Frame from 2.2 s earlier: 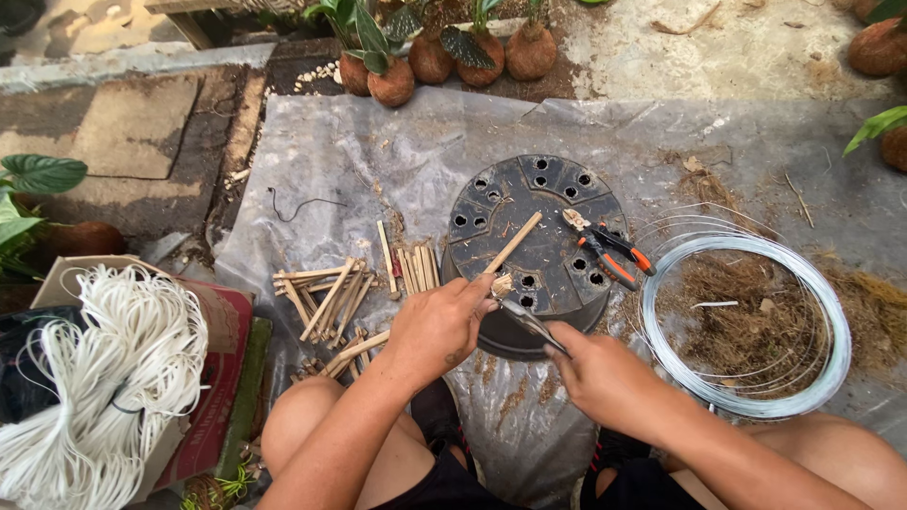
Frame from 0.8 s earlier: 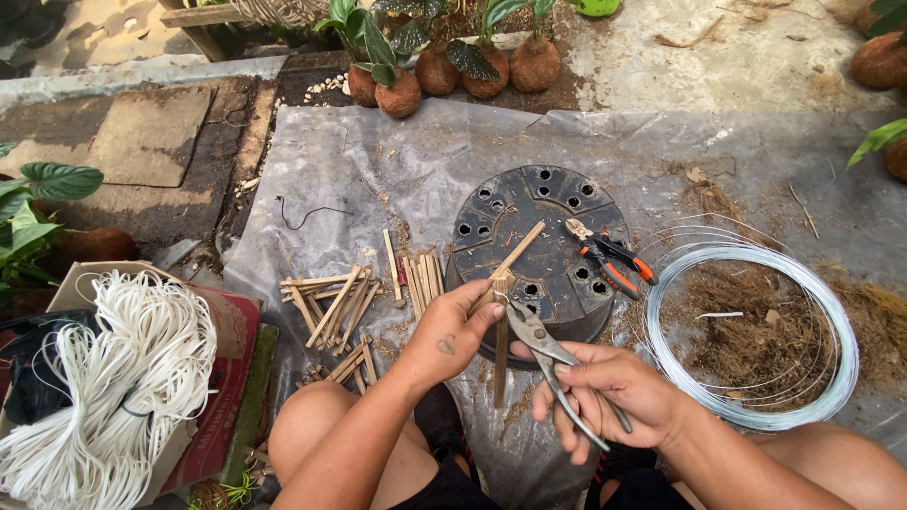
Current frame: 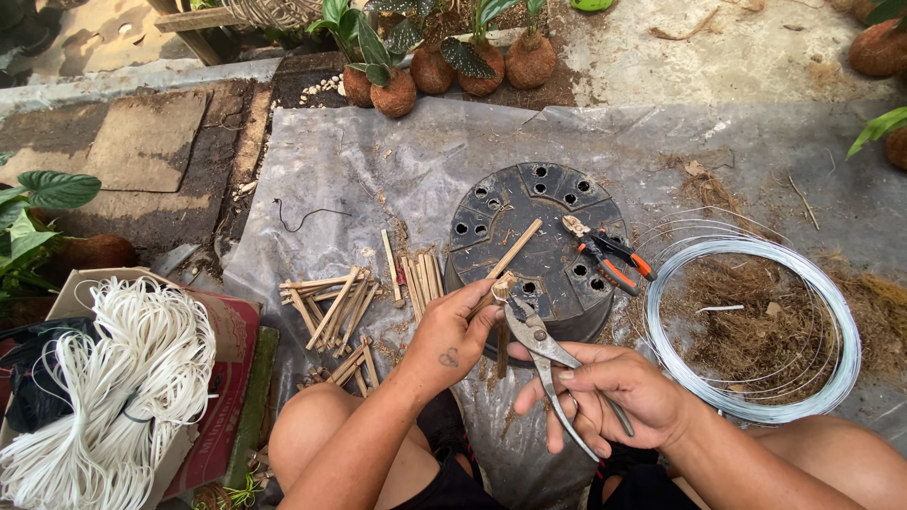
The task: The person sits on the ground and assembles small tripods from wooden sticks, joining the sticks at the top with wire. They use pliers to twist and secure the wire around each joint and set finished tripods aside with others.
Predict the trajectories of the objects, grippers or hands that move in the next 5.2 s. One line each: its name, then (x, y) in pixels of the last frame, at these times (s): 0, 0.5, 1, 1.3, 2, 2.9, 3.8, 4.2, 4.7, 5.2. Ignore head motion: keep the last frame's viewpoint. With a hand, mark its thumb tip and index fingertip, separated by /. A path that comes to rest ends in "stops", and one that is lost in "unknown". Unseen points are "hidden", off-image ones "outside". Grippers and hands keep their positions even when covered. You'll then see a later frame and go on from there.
gray slip-joint pliers: (547, 354) (547, 353) (544, 352) (545, 341) (548, 356) (542, 334) (542, 343) (546, 342) (536, 321) (560, 300)
wired pair of wooden sticks: (500, 323) (495, 306) (490, 308) (486, 319) (495, 304) (484, 308) (488, 324) (484, 305) (478, 308) (468, 317)
left hand: (499, 309)/(497, 278) (501, 311)/(499, 273) (502, 313)/(503, 272) (504, 322)/(506, 287) (503, 309)/(501, 267) (497, 316)/(497, 279) (494, 302)/(487, 269) (497, 309)/(493, 276) (493, 309)/(491, 278) (474, 285)/(468, 270)
right hand: (569, 375)/(518, 354) (566, 375)/(515, 360) (560, 370)/(546, 389) (563, 376)/(570, 379) (574, 371)/(523, 369) (554, 373)/(542, 363) (555, 362)/(524, 338) (554, 362)/(529, 338) (575, 355)/(547, 305) (565, 319)/(551, 296)

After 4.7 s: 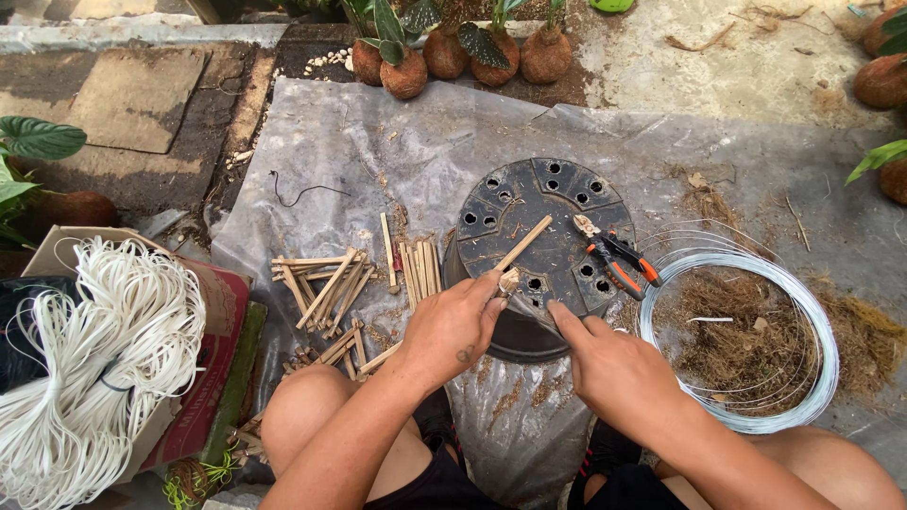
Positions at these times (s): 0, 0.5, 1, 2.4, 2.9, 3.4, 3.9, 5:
gray slip-joint pliers: (544, 317) (566, 299) (560, 272) stops
orange-handled wire cutters: (612, 252) (612, 252) (612, 252) (541, 306) (544, 305) (542, 311) stops
wired pair of wooden sticks: (482, 300) (470, 309) (495, 308) (523, 341) (531, 342) (537, 353) (536, 354) (528, 356)
left hand: (497, 302)/(496, 271) (479, 276)/(473, 260) (489, 272)/(488, 264) (515, 290)/(524, 279) (519, 292)/(524, 277) (522, 296)/(514, 283) (521, 298)/(510, 282) (515, 300)/(508, 282)
right hand: (572, 354)/(549, 303) (564, 317)/(550, 294) (557, 285)/(578, 257) (559, 335)/(559, 269) (554, 330)/(557, 284) (549, 346)/(535, 307) (550, 346)/(533, 293) (530, 334)/(538, 309)

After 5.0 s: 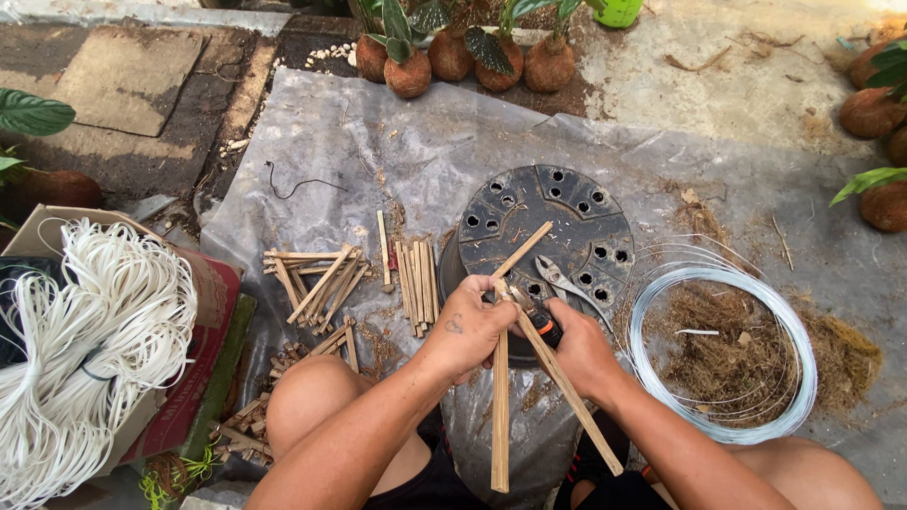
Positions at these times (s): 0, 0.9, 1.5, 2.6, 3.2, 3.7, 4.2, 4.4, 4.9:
gray slip-joint pliers: (570, 289) (570, 289) (563, 285) (557, 325) (552, 324) (547, 325) (553, 312) (553, 331) (539, 333)
orange-handled wire cutters: (537, 316) (598, 260) (615, 269) stops
wired pair of wooden sticks: (524, 361) (508, 343) (509, 337) (509, 363) (509, 365) (510, 365) (510, 366) (510, 365) (510, 373)
left hand: (514, 305)/(506, 287) (502, 297)/(500, 274) (506, 299)/(508, 299) (515, 316)/(510, 335) stops
right hand: (525, 339)/(534, 315) (586, 284)/(613, 261) (559, 294)/(581, 267) (557, 348)/(556, 330) (560, 347)/(557, 328) (555, 348)/(553, 332) (556, 347)/(555, 335) (556, 349)/(553, 338) (551, 350)/(550, 342)

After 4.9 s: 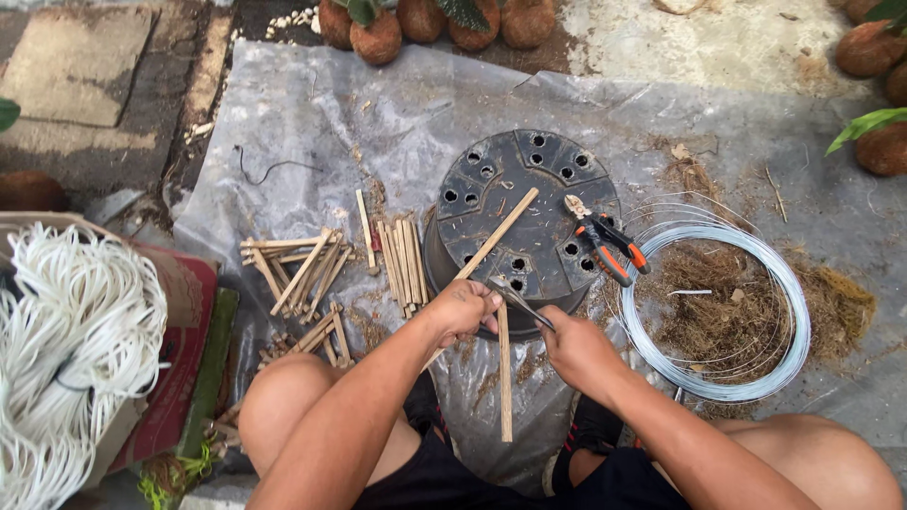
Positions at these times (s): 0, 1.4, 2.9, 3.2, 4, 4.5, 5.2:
gray slip-joint pliers: (527, 307) (527, 303) (554, 244) stops
wired pair of wooden sticks: (503, 347) (505, 348) (473, 254) (475, 251) (478, 301) (389, 288) (430, 320)
single wooden stick: (497, 235) (497, 235) (497, 235) (497, 235) (497, 235) (498, 238) (546, 199)
left hand: (503, 294)/(501, 308) (500, 295)/(498, 313) (441, 218)/(463, 213) (444, 217)/(461, 212) (481, 272)/(486, 255) (363, 205)/(375, 202) (421, 222)/(432, 230)
right hand: (542, 322)/(541, 313) (539, 322)/(542, 323) (535, 301)/(514, 290) (536, 292)/(518, 281) (534, 246)/(523, 231) (476, 286)/(479, 265) (548, 248)/(542, 247)

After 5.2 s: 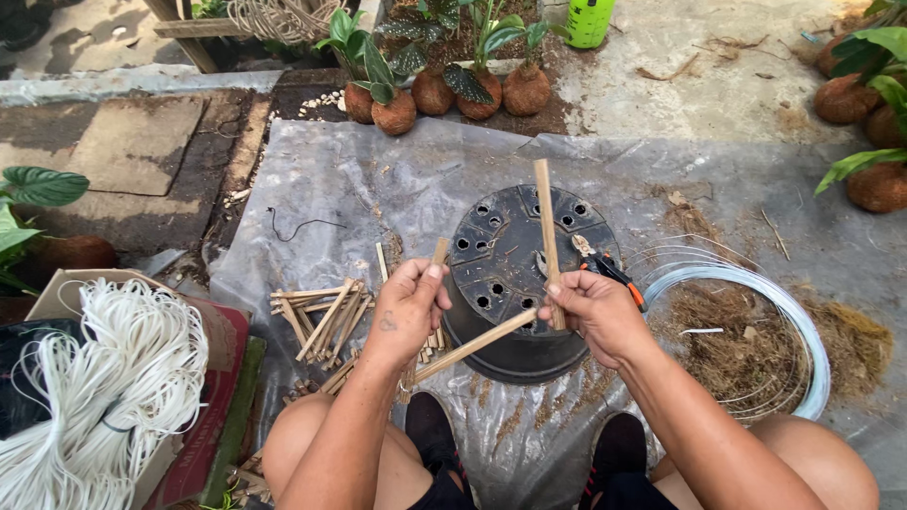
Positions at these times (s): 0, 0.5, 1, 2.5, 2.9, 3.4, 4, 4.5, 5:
wired pair of wooden sticks: (446, 360) (460, 379) (461, 381) (449, 372) (449, 373) (449, 375) (449, 376) (452, 372) (451, 363)
single wooden stick: (550, 244) (518, 293) (501, 305) (487, 298) stops
left hand: (437, 268)/(447, 276) (479, 279)/(491, 277) (476, 269)/(472, 261) (426, 246)/(429, 233) (426, 245)/(428, 233) (429, 248)/(429, 235) (431, 250)/(430, 237) (452, 260)/(449, 253) (443, 252)/(450, 262)
right hand: (556, 290)/(551, 289) (545, 341)/(545, 341) (538, 347)/(539, 353) (556, 358)/(548, 332) (558, 352)/(550, 328) stops

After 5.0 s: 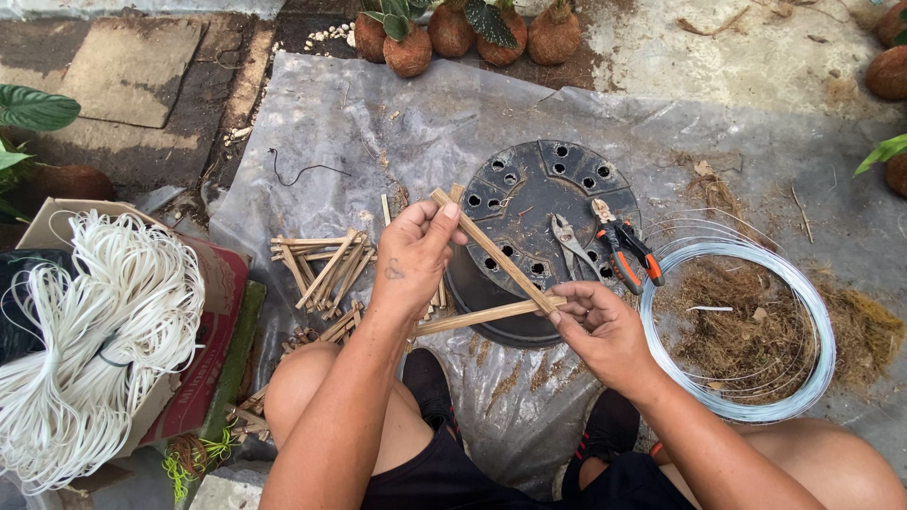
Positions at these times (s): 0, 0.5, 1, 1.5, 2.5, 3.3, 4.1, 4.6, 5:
wired pair of wooden sticks: (453, 323) (455, 319) (437, 325) (439, 326) (458, 382) (480, 403) (473, 411) (479, 401) (491, 399)
single wooden stick: (496, 254) (500, 256) (466, 269) (455, 293) (493, 374) (548, 385) (540, 398) (544, 396) (545, 387)
short piece of wire: hidden hidden hidden hidden hidden (603, 293) (552, 327) (563, 328) (566, 337)
left hand: (453, 208)/(460, 219) (465, 213)/(463, 228) (438, 235)/(435, 250) (433, 266)/(427, 268) (487, 336)/(482, 333) (558, 323)/(543, 336) (555, 335)/(542, 347) stops
right hand: (557, 320)/(556, 290) (555, 320)/(556, 291) (515, 333)/(515, 304) outside (599, 322)/(588, 309) (609, 321)/(609, 350) (568, 337)/(568, 347) (583, 338)/(575, 349) (588, 335)/(577, 342)

